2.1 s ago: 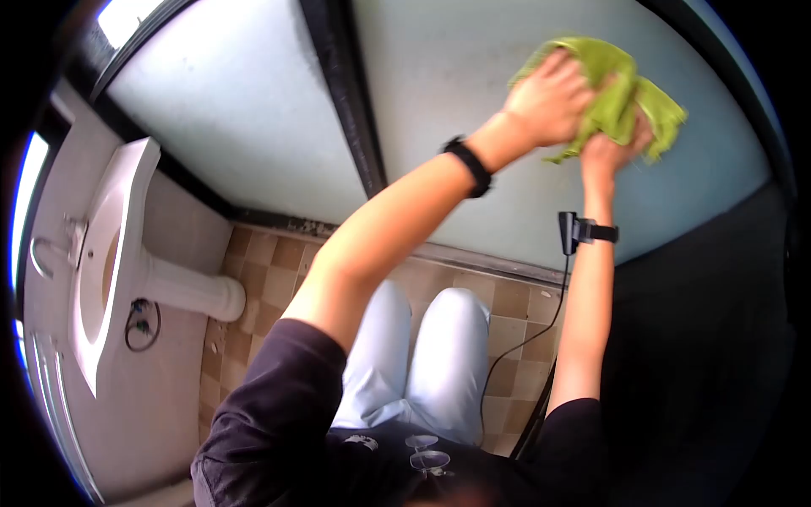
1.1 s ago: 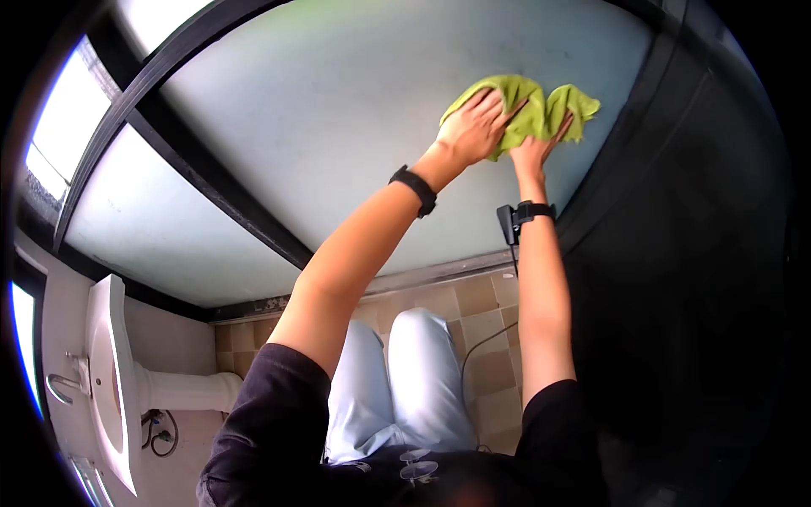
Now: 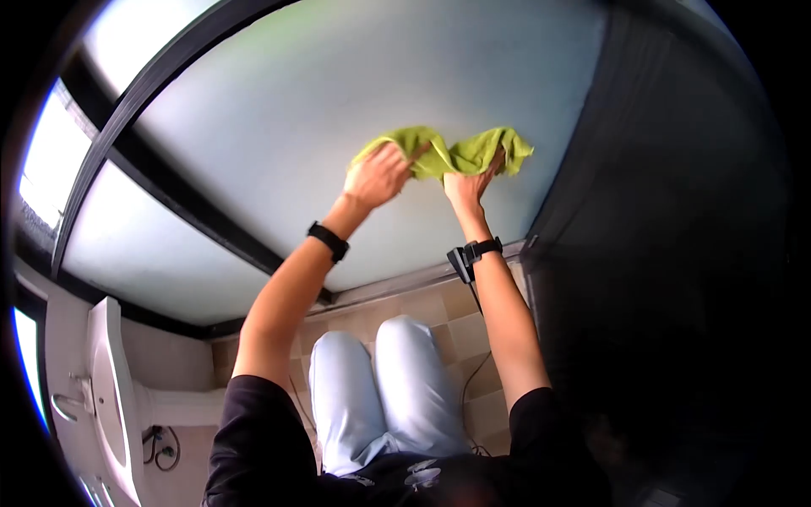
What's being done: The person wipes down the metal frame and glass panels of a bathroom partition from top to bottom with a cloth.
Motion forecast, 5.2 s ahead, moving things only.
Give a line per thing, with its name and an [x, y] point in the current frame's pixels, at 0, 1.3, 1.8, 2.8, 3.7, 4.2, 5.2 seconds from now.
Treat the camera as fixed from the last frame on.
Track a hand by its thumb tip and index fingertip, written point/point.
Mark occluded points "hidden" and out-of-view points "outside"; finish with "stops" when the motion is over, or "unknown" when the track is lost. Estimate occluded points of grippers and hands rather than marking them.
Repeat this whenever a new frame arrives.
green cleaning cloth: [444, 153] [431, 149] [328, 193] [190, 143] [97, 132] [127, 124] [91, 140]
left hand: [407, 161]/[421, 130] [393, 166]/[397, 133] [280, 226]/[269, 193] [176, 159]/[135, 163] [96, 145]/[67, 129] [106, 148]/[78, 137] [97, 149]/[71, 139]
right hand: [447, 137]/[492, 119] [461, 158]/[484, 140] [356, 179]/[371, 143] [205, 147]/[193, 110] [110, 137]/[93, 125] [109, 149]/[93, 132] [97, 141]/[81, 128]

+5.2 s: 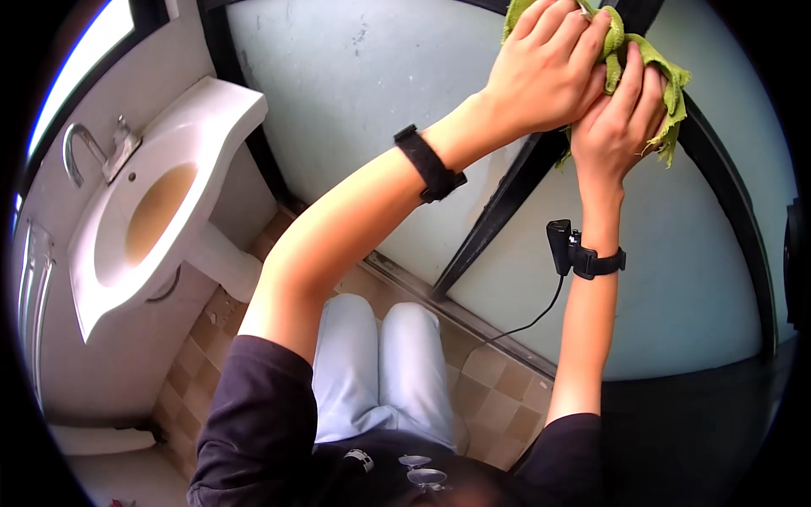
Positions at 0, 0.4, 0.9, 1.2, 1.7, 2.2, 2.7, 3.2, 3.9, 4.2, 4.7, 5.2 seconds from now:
green cleaning cloth: [615, 61] [621, 59] [615, 34] [629, 63] [631, 65] [599, 59] [472, 72] [463, 61] [369, 93] [441, 55] [465, 149] [434, 107]
left hand: [605, 73]/[602, 12] [605, 69]/[608, 11] [600, 45]/outside [614, 67]/[618, 11] [614, 74]/[621, 14] [553, 65]/outside [455, 48]/[427, 1] [453, 43]/outside [360, 96]/[333, 68] [432, 67]/[428, 27] [453, 158]/[462, 125] [419, 104]/[417, 66]
right hand: [608, 67]/[630, 44] [604, 68]/[639, 46] [607, 51]/[642, 26] [620, 67]/[647, 42] [634, 79]/[653, 46] [636, 90]/[661, 52] [502, 76]/[553, 56] [488, 56]/[532, 37] [369, 97]/[372, 72] [447, 53]/[476, 28] [465, 153]/[498, 138] [444, 101]/[478, 79]

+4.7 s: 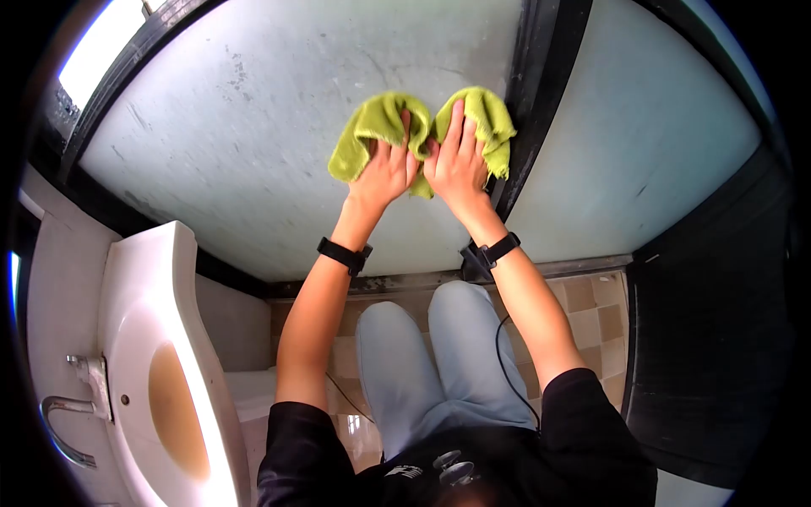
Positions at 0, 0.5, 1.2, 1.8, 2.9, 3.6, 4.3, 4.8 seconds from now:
green cleaning cloth: [424, 131] [369, 108] [360, 172] [434, 140] [317, 141] [389, 121] [414, 199] [392, 120]
left hand: [415, 147]/[404, 107] [345, 116]/[316, 74] [338, 194]/[309, 168] [422, 145]/[423, 105] [331, 161]/[290, 135] [379, 125]/[350, 83] [392, 215]/[389, 178] [374, 138]/[327, 89]
right hand: [427, 135]/[455, 98] [377, 93]/[404, 45] [373, 174]/[367, 156] [436, 146]/[454, 107] [335, 159]/[326, 134] [401, 123]/[400, 81] [429, 204]/[434, 169] [429, 135]/[434, 86]

